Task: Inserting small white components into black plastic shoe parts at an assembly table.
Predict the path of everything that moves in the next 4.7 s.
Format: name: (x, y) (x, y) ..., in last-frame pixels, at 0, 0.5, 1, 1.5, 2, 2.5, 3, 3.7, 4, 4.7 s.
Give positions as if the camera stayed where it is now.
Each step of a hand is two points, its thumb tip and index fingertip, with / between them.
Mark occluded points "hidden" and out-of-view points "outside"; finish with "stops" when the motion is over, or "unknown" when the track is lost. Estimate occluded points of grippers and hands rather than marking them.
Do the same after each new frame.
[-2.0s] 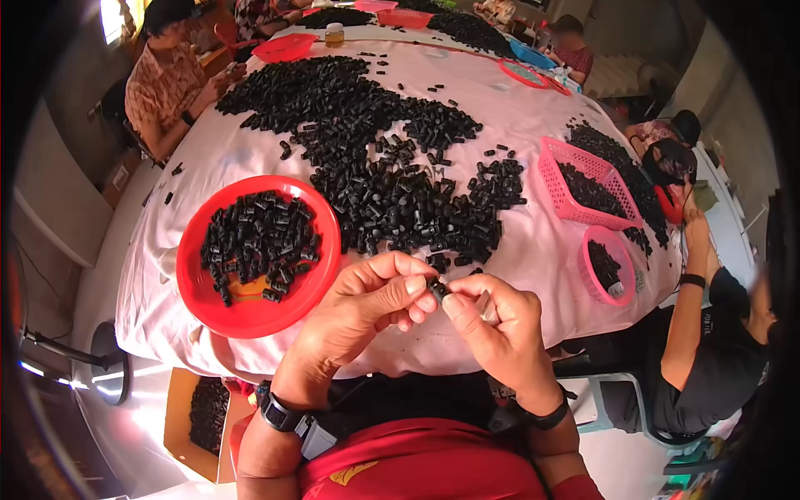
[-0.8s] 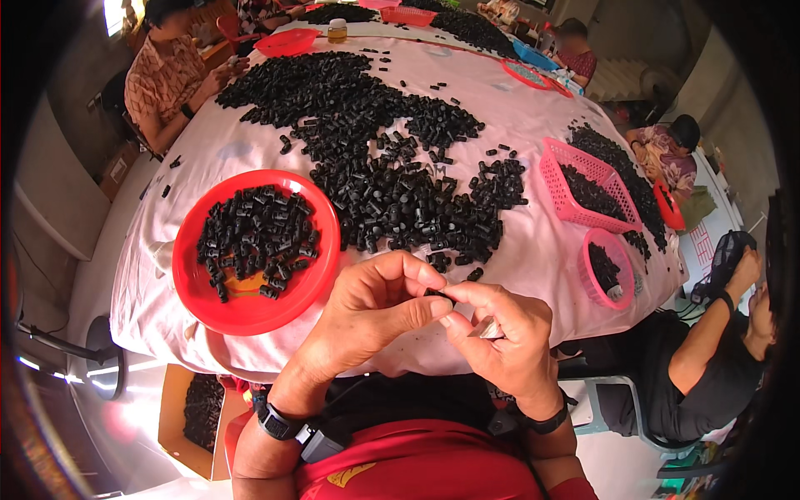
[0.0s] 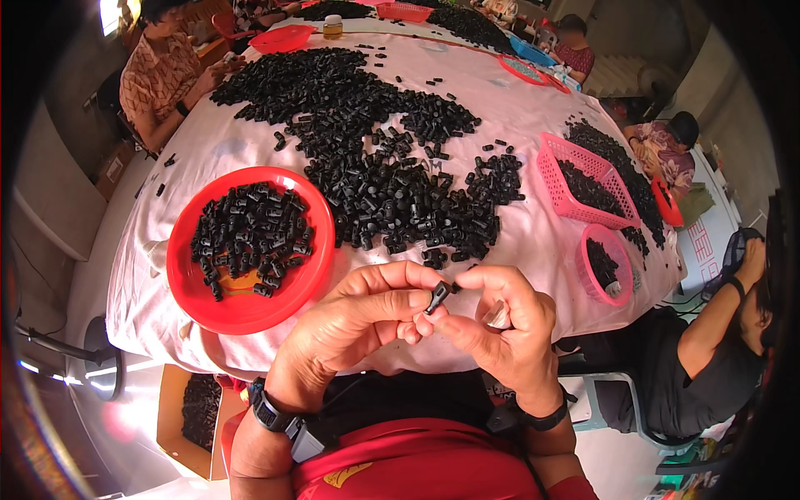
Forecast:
small blade tool with white handle: (496, 314) (474, 306) (467, 303) (472, 302) (471, 304) (469, 305) (466, 305) (464, 304) (456, 307) (465, 306)
right hand: (445, 319)/(461, 284) (421, 321)/(468, 300) (421, 319)/(457, 304) (419, 328)/(474, 303) (416, 330)/(473, 304) (414, 330)/(472, 302) (418, 324)/(467, 300) (416, 325)/(468, 303) (416, 323)/(455, 299) (419, 325)/(460, 297)

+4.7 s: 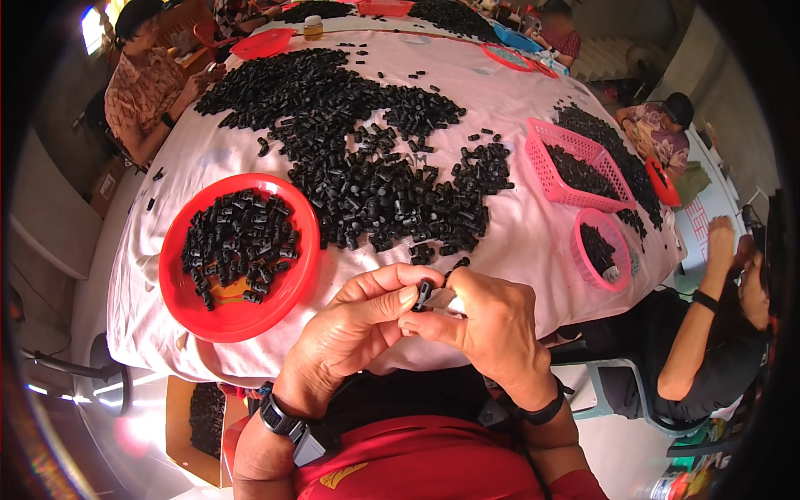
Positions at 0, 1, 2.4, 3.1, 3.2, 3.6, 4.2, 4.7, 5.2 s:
small black plastic part: (422, 295) (287, 212) hidden hidden hidden hidden hidden hidden hidden
small blade tool with white handle: (451, 302) (485, 269) (476, 266) (491, 284) (491, 285) (485, 289) (459, 295) (458, 296) (452, 297)
left hand: (411, 292)/(436, 273) (273, 215)/(295, 203) unknown
right hand: (404, 324)/(446, 293) (455, 264)/(464, 262) (443, 269)/(440, 282) (449, 286)/(439, 278) (449, 287)/(438, 274) (444, 287)/(443, 268) (407, 324)/(454, 286) (408, 321)/(453, 285) (404, 323)/(454, 293)

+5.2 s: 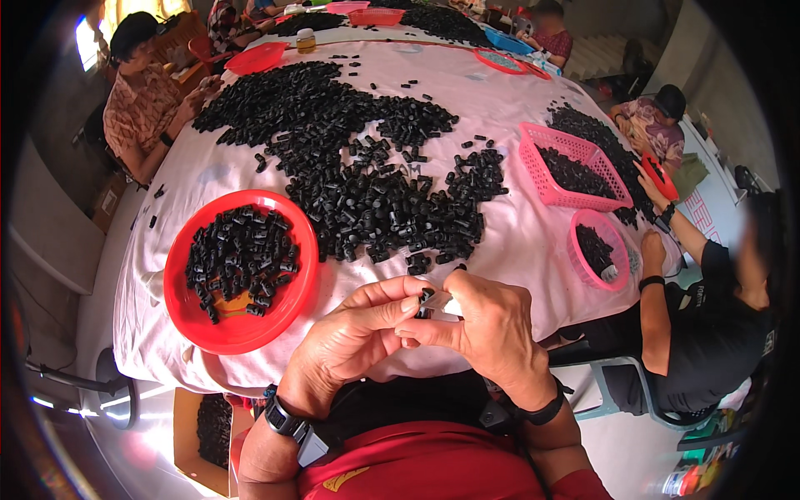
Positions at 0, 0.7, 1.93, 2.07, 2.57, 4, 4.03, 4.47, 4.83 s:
small blade tool with white handle: (448, 305) (446, 305) (465, 310) (466, 317) (459, 320) (447, 304) stops
left hand: (410, 302)/(425, 285) (409, 301)/(424, 285) (406, 297)/(426, 281) (403, 291)/(425, 280) (401, 283)/(421, 272) (411, 296)/(433, 288) stops
right hand: (401, 332)/(450, 300) (402, 329)/(451, 303) (415, 329)/(438, 285) (427, 319)/(426, 281) (413, 318)/(436, 300) (400, 331)/(452, 300) stops

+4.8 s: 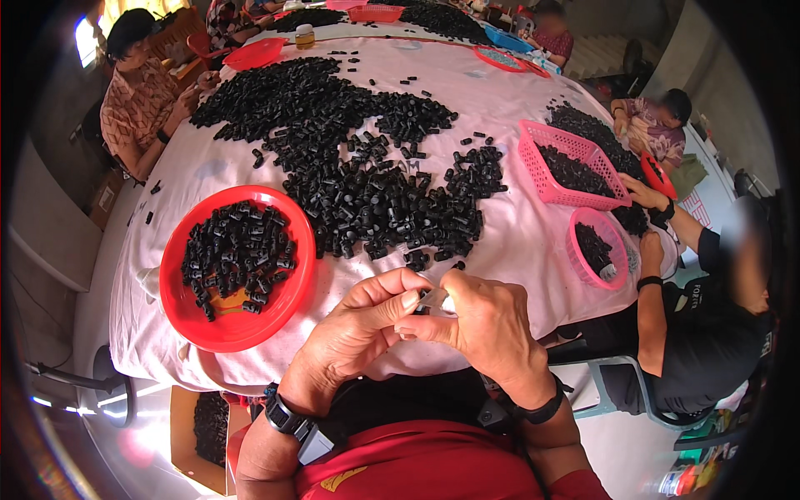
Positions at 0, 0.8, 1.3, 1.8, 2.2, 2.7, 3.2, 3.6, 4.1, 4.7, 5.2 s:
small blade tool with white handle: (444, 302) (445, 303) (444, 302) (439, 302) (462, 307) (456, 304) (453, 306) (451, 303) stops
right hand: (403, 326)/(453, 300) (394, 332)/(455, 302) (401, 329)/(439, 282) (401, 324)/(439, 291) (406, 333)/(451, 299) (403, 332)/(457, 300) (402, 329)/(461, 305) (402, 323)/(460, 305) (399, 318)/(454, 303) stops

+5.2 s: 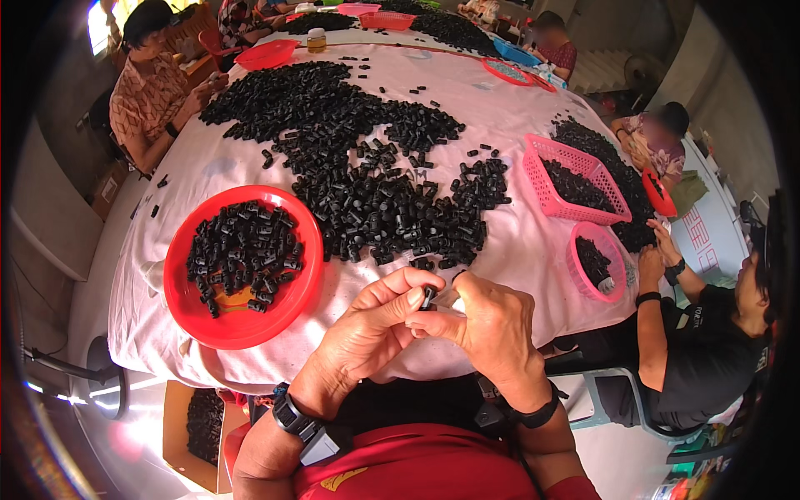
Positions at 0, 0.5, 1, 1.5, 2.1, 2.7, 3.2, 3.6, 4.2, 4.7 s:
small blade tool with white handle: (454, 304) (456, 307) (456, 310) (475, 316) (467, 312) (458, 307) (457, 306) (457, 307) (471, 315) (476, 317)
right hand: (410, 318)/(461, 305) (407, 323)/(464, 310) (410, 324)/(457, 306) (432, 311)/(442, 285) (412, 328)/(457, 300) (410, 325)/(457, 298) (410, 325)/(456, 302) (409, 322)/(459, 305) (417, 325)/(447, 286) (435, 317)/(446, 281)

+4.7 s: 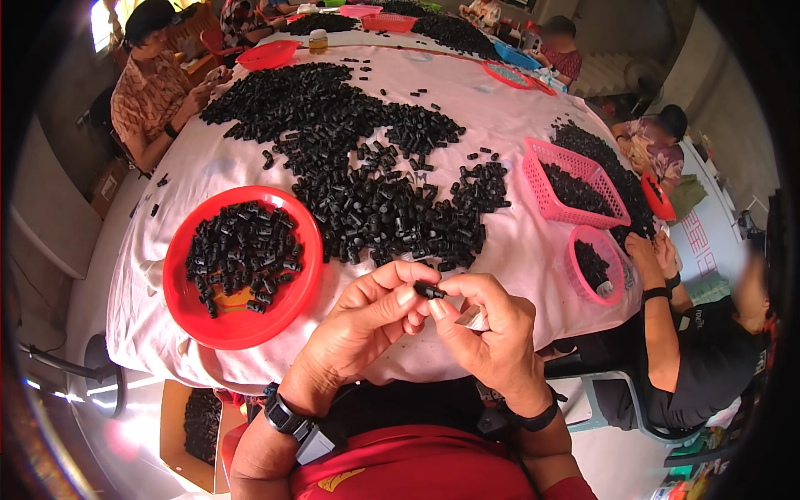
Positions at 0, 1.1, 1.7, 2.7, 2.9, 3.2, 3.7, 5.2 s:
small black plastic part: (429, 290) (430, 308) (430, 307) (428, 307) (426, 301) (432, 303) (423, 323) (433, 317)
small blade tool with white handle: (475, 320) (463, 310) (456, 309) (454, 310) (447, 311) (473, 317) (482, 319) (455, 319)
left hand: (407, 283)/(432, 276) (418, 297)/(446, 280) (419, 296)/(445, 287) (421, 298)/(440, 289) (419, 295)/(440, 283) (421, 301)/(441, 282) (413, 310)/(439, 290) (424, 308)/(440, 297)
right hand: (434, 319)/(445, 283) (410, 331)/(458, 301) (408, 329)/(461, 308) (408, 327)/(457, 309) (406, 330)/(448, 305) (431, 315)/(429, 288) (437, 319)/(432, 304) (402, 344)/(461, 319)

